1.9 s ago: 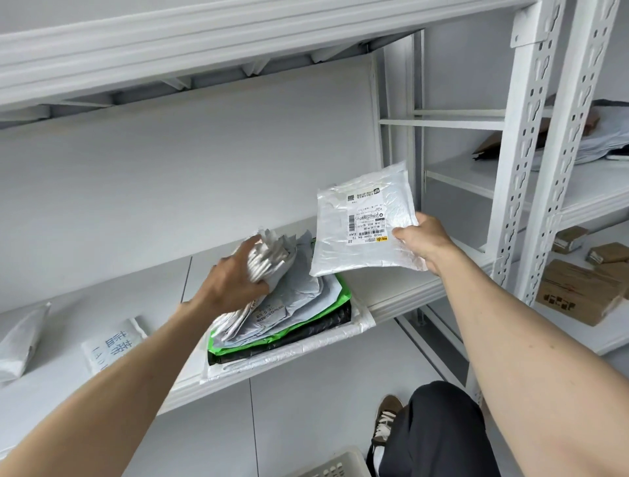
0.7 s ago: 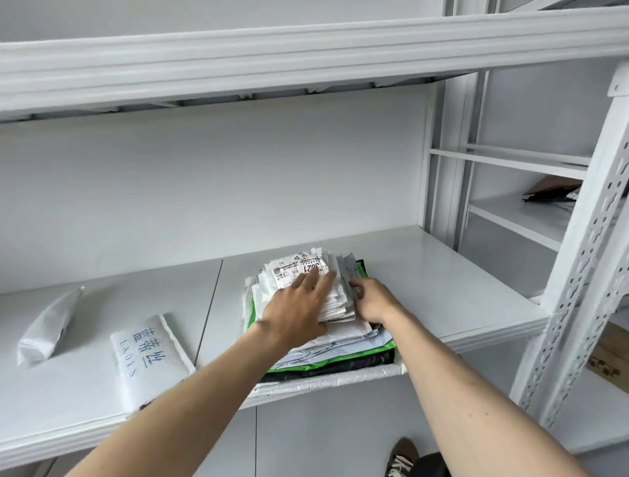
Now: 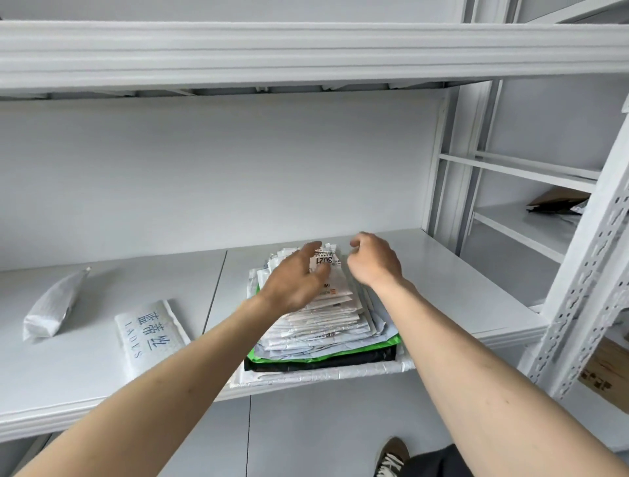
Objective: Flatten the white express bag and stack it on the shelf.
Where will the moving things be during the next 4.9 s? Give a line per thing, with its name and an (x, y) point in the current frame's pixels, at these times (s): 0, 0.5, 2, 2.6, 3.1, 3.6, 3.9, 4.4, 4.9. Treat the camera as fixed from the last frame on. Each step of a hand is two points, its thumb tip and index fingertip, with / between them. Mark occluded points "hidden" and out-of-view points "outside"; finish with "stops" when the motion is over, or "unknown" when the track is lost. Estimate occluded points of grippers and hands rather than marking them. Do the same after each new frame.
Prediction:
white mailer with blue lettering: (152, 337) (152, 337) (153, 351) (158, 349) (202, 320) (209, 322) (210, 316) stops
small plain white bubble mailer: (54, 305) (54, 305) (54, 305) (54, 305) (50, 302) (109, 327) (110, 329) (116, 331) (115, 343)
left hand: (327, 260)/(318, 238) (188, 272)/(188, 262) (151, 315)/(159, 303) (152, 315)/(158, 305) (89, 333)/(75, 324) (108, 317)/(117, 317) (113, 344)/(109, 327) (130, 330)/(119, 303) (145, 336)/(132, 306)
right hand: (356, 250)/(352, 243) (233, 257)/(225, 251) (135, 342)/(151, 313) (136, 342)/(148, 314) (163, 311)/(150, 290) (157, 310)/(155, 299) (142, 310)/(146, 303) (109, 301)/(117, 298) (112, 313)/(128, 298)

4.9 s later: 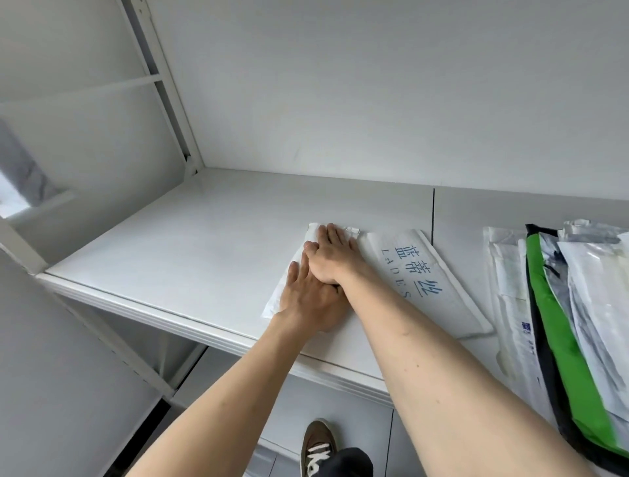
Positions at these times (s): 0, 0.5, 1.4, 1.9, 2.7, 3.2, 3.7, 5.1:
white mailer with blue lettering: (423, 280) (423, 280) (423, 280) (416, 290) (420, 210) (367, 249) (363, 241) outside
small plain white bubble mailer: (310, 275) (314, 275) (322, 284) (325, 277) (360, 256) (320, 248) (334, 234) outside
left hand: (346, 282)/(336, 240) (353, 276)/(339, 242) (345, 270)/(329, 233) (299, 268)/(283, 244) (293, 265)/(291, 243) (286, 265)/(285, 249) (312, 209)/(310, 216) outside
right hand: (312, 241)/(324, 226) (314, 241)/(321, 233) (318, 231)/(317, 242) (390, 290)/(444, 251) (430, 223)/(393, 180) (328, 266)/(342, 226) (343, 235)/(352, 232) outside

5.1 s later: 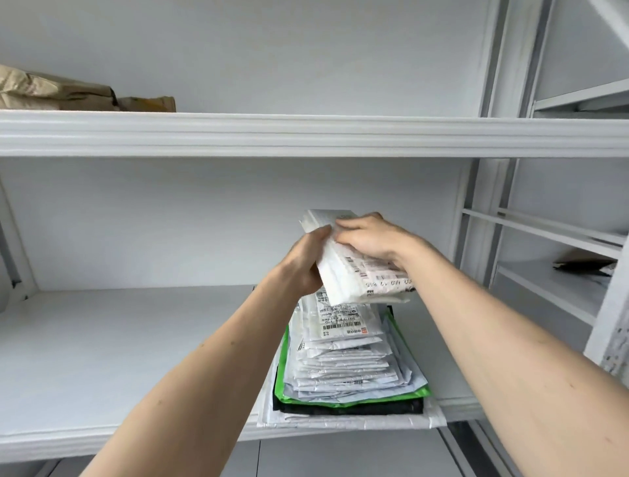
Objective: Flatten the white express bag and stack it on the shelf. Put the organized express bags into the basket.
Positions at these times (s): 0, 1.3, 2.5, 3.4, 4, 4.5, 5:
white mailer with blue lettering: (356, 261) (333, 331) (333, 343) (341, 324) (338, 327) (339, 319) (338, 318)
left hand: (331, 228)/(349, 242) (329, 310)/(330, 296) (329, 314)/(329, 305) (281, 322)/(279, 344) (342, 329)/(289, 310) (340, 329)/(292, 313) (340, 327)/(295, 312)
right hand: (333, 234)/(331, 221) (332, 310)/(336, 295) (332, 319)/(337, 302) (334, 321)/(338, 317) (345, 323)/(338, 315) (364, 327)/(413, 336) (340, 324)/(360, 326)

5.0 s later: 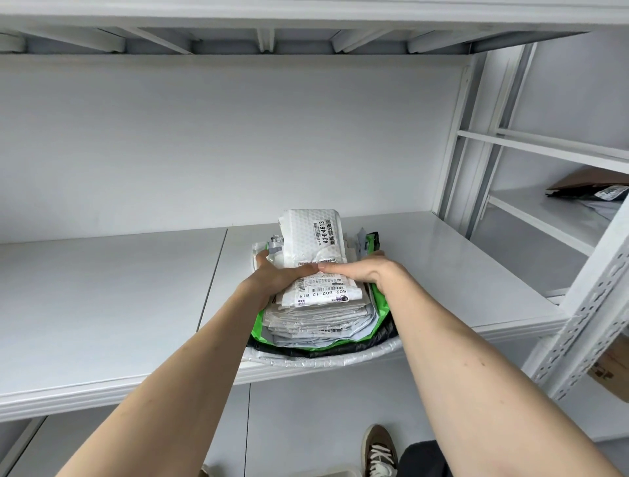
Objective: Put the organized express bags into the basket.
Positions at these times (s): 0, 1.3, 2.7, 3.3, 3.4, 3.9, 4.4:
stack of flattened express bags: (319, 300) outside outside outside outside outside outside
white mailer with blue lettering: (316, 258) outside outside outside outside outside outside
left hand: (318, 268)/(268, 253) outside/(206, 451) outside outside outside outside outside
right hand: (318, 265)/(341, 265) outside/(385, 430) outside outside outside outside outside

